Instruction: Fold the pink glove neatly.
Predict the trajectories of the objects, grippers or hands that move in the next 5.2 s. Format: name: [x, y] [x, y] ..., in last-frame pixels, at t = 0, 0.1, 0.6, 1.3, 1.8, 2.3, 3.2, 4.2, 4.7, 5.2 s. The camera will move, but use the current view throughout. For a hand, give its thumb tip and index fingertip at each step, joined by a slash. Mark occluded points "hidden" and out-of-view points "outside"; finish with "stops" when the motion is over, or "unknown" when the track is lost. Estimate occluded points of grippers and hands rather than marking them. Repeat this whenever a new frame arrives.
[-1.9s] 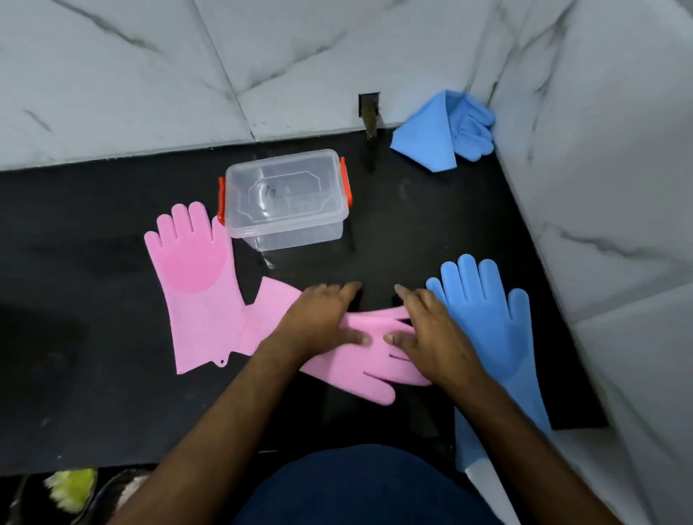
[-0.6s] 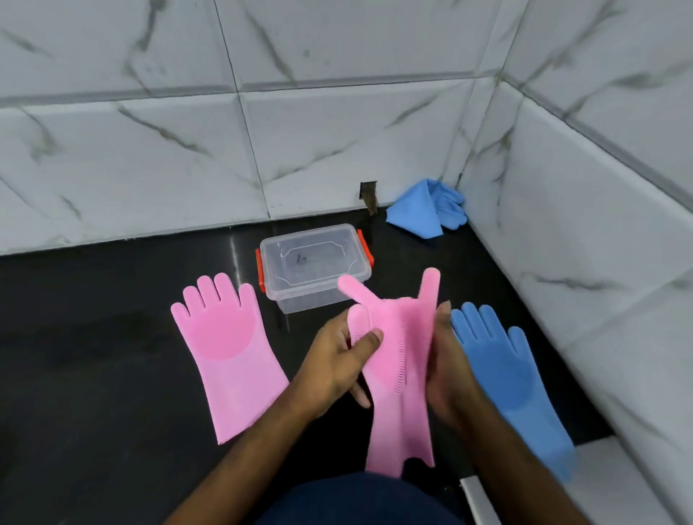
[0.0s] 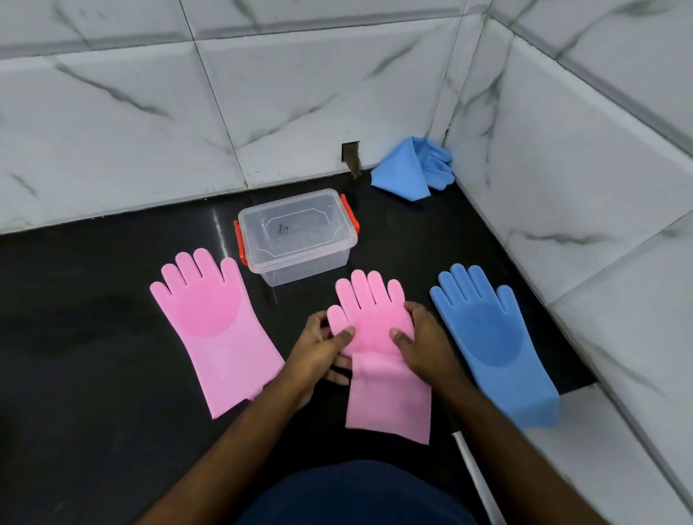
pink rubber glove: [381, 355] [381, 362] [365, 372] [336, 362] [336, 362] [336, 362] [336, 362] [336, 362] [381, 373] [376, 369]
pink rubber glove: [217, 330] [217, 330] [217, 330] [215, 337] [238, 359] [352, 381] [385, 364] [385, 367] [378, 370] [373, 365]
left hand: [354, 327]/[338, 313] [366, 345]/[336, 310] [326, 341]/[302, 311] [192, 352]/[196, 351] [231, 325]/[263, 328] [342, 353]/[349, 333] [365, 350]/[365, 330] [394, 399]/[343, 320] [364, 367]/[328, 328] [347, 345]/[348, 337]
right hand: [392, 327]/[403, 302] [392, 333]/[402, 306] [360, 331]/[368, 295] [215, 349]/[229, 324] [219, 333]/[222, 340] [357, 335]/[366, 307] [400, 357]/[403, 315] [420, 368]/[425, 342] [413, 376]/[425, 345] [380, 336]/[397, 314]

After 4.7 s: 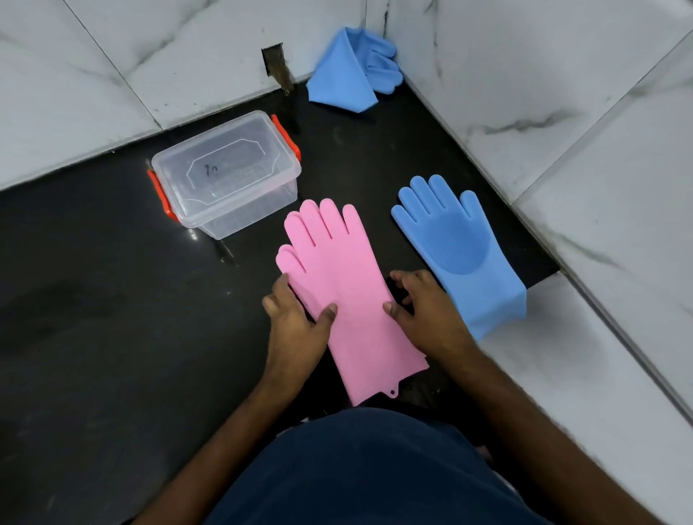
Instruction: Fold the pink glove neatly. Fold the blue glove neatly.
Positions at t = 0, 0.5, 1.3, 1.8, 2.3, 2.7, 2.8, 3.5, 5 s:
pink rubber glove: [349, 306] [345, 304] [234, 315] stops
pink rubber glove: [349, 303] [343, 300] [232, 317] stops
blue rubber glove: [459, 254] [459, 254] [459, 254] [464, 239] [443, 211] [421, 213] [425, 202] [475, 206] [475, 206]
blue rubber glove: [353, 70] [353, 70] [353, 70] [353, 70] [353, 70] [353, 70] [353, 70] [361, 74] [388, 204]
left hand: [334, 304]/[289, 272] [312, 285]/[312, 276] [219, 301]/[204, 285] [400, 262]/[387, 236] [373, 206]/[387, 220] [355, 186]/[347, 175] [364, 173]/[357, 160] [376, 122]/[328, 69] [356, 152]/[381, 154]
right hand: [385, 301]/[393, 269] [345, 269]/[360, 242] [288, 291]/[301, 252] [431, 251]/[439, 237] [390, 227]/[383, 215] [376, 194]/[373, 183] [380, 169]/[377, 155] [364, 79]/[352, 65] [427, 199]/[408, 194]

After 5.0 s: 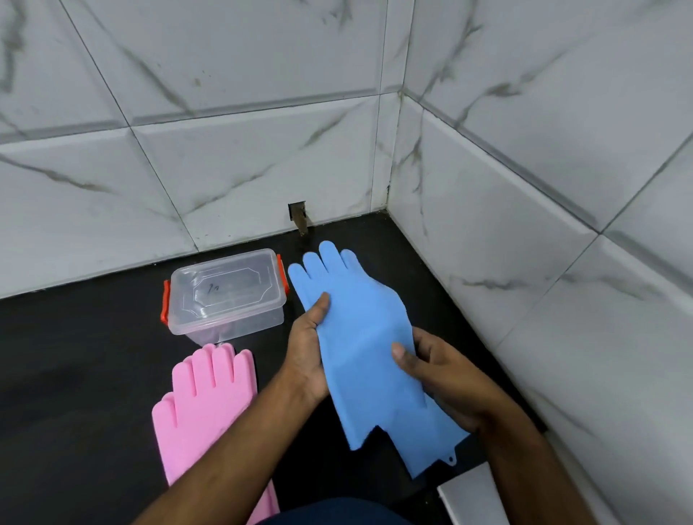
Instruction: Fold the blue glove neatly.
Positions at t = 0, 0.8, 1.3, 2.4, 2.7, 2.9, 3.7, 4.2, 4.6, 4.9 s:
blue rubber glove: [424, 433] [424, 433] [424, 433] [424, 433] [424, 433] [424, 433] [379, 377] [379, 364] [378, 361] [385, 359]
blue rubber glove: [363, 341] [394, 367] [392, 376] [388, 380] [380, 367] [379, 367] [387, 374] [385, 362] [381, 358] [387, 355]
left hand: [336, 295]/[361, 296] [368, 329]/[385, 329] [362, 337]/[362, 333] [386, 374]/[348, 349] [423, 422]/[421, 385] [422, 456]/[422, 409] [428, 457]/[420, 442] [383, 364]/[421, 387] [391, 401]/[386, 376] [383, 376]/[388, 371]
right hand: [390, 345]/[378, 336] [414, 351]/[410, 319] [418, 362]/[409, 335] [421, 383]/[426, 365] [433, 406]/[444, 386] [436, 407]/[448, 400] [450, 399]/[457, 402] [434, 395]/[414, 384] [415, 390]/[415, 365] [425, 365]/[430, 361]

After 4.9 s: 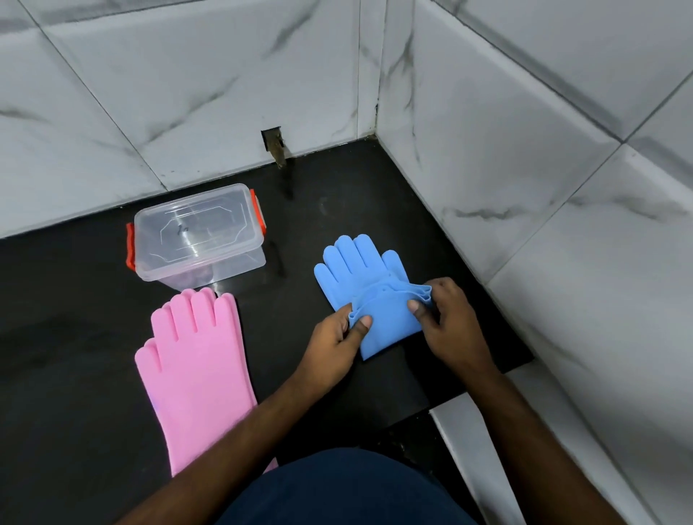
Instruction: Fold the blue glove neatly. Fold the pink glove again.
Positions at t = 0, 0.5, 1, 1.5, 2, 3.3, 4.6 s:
pink rubber glove: [200, 379] [200, 379] [200, 379] [200, 379] [200, 379] [213, 379] [211, 366]
pink rubber glove: [197, 380] [197, 380] [197, 380] [197, 380] [197, 380] [212, 379] [211, 366]
blue rubber glove: [374, 298] [362, 282] [360, 280] [351, 290] [375, 279] stops
blue rubber glove: [374, 294] [362, 286] [361, 286] [352, 291] [375, 279] stops
left hand: [368, 315]/[374, 310] [335, 262]/[335, 280] [334, 256]/[315, 271] [316, 266]/[299, 275] [214, 354]/[204, 349] [186, 450]/[198, 414] [182, 370]/[133, 363]
right hand: [412, 303]/[418, 299] [382, 252]/[389, 257] [378, 250]/[389, 240] [354, 266]/[364, 247] [246, 360]/[243, 342] [265, 442]/[243, 409] [222, 345]/[246, 306]

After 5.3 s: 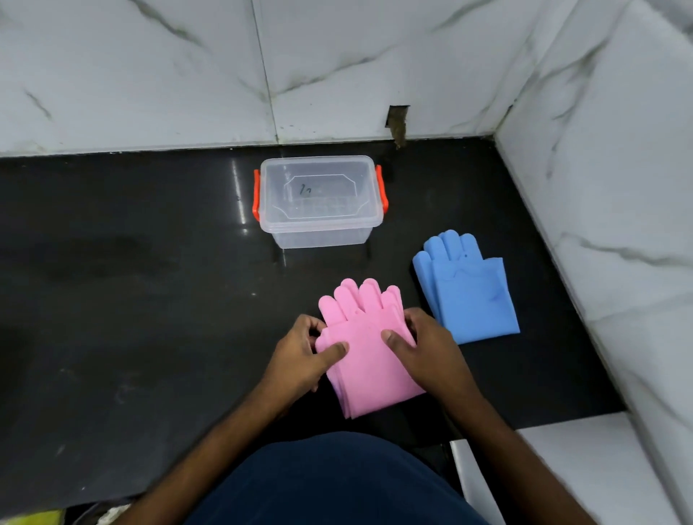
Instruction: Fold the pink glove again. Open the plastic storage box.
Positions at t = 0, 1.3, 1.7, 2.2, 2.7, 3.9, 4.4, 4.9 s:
pink rubber glove: [366, 352] [354, 326] stops
pink rubber glove: [366, 352] [354, 326] stops
clear plastic storage box with red latches: [321, 208] [318, 206] [319, 207] [313, 206] [313, 205] [273, 287] [262, 313] [253, 340]
clear plastic lid: [321, 193] [321, 193] [321, 193] [313, 193] [313, 193] [271, 278] [259, 306] [247, 334]
left hand: [345, 340]/[325, 334] [286, 203]/[266, 181] [284, 205]/[266, 181] [282, 201]/[276, 185] [262, 203]/[261, 170] [240, 227]/[233, 215] [224, 242]/[233, 247] [164, 254]/[220, 295]
right hand: [386, 329]/[398, 323] [376, 174]/[375, 185] [385, 185]/[376, 200] [326, 183]/[333, 161] [336, 188]/[333, 160] [293, 214]/[292, 200] [265, 231]/[268, 225] [243, 268]/[249, 265]

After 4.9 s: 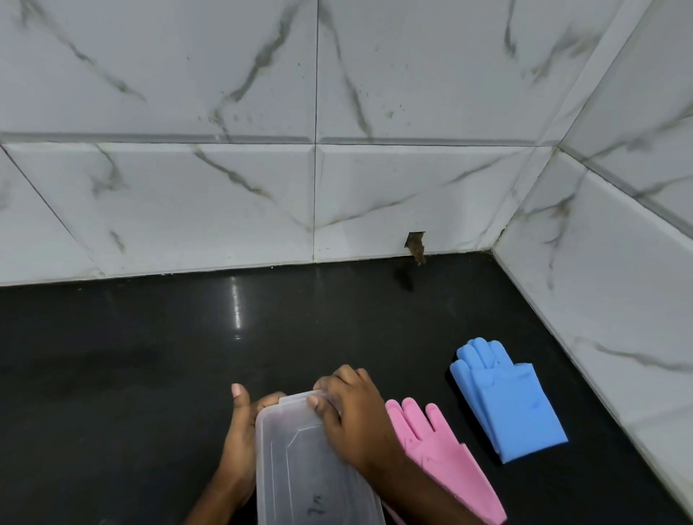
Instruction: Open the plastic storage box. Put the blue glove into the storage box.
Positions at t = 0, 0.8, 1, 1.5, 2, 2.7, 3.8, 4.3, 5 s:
blue rubber glove: [507, 403] [507, 403] [507, 403] [507, 403] [507, 403] [507, 403] [542, 408] [545, 405] [536, 401]
blue rubber glove: [507, 403] [507, 403] [507, 403] [507, 403] [507, 403] [507, 403] [542, 408] [545, 405] [536, 401]
clear plastic storage box with red latches: [316, 468] [324, 459] [327, 420] [329, 357] stops
clear plastic lid: [317, 463] [328, 450] [335, 404] [324, 391] [373, 343] [446, 324] stops
left hand: [238, 380]/[288, 420] [290, 400]/[299, 397] [298, 406]/[302, 389] [266, 388]/[283, 401] [357, 405]/[363, 395] [400, 319]/[381, 287] [519, 391]/[488, 357] [506, 379]/[492, 374] [490, 371]/[492, 338]
right hand: [314, 391]/[312, 385] [349, 362]/[353, 359] [356, 326]/[363, 323] [337, 353]/[339, 335] [440, 260]/[418, 254] [488, 335]/[502, 316] [521, 369]/[530, 356] [537, 380]/[543, 384] [515, 393]/[523, 390]

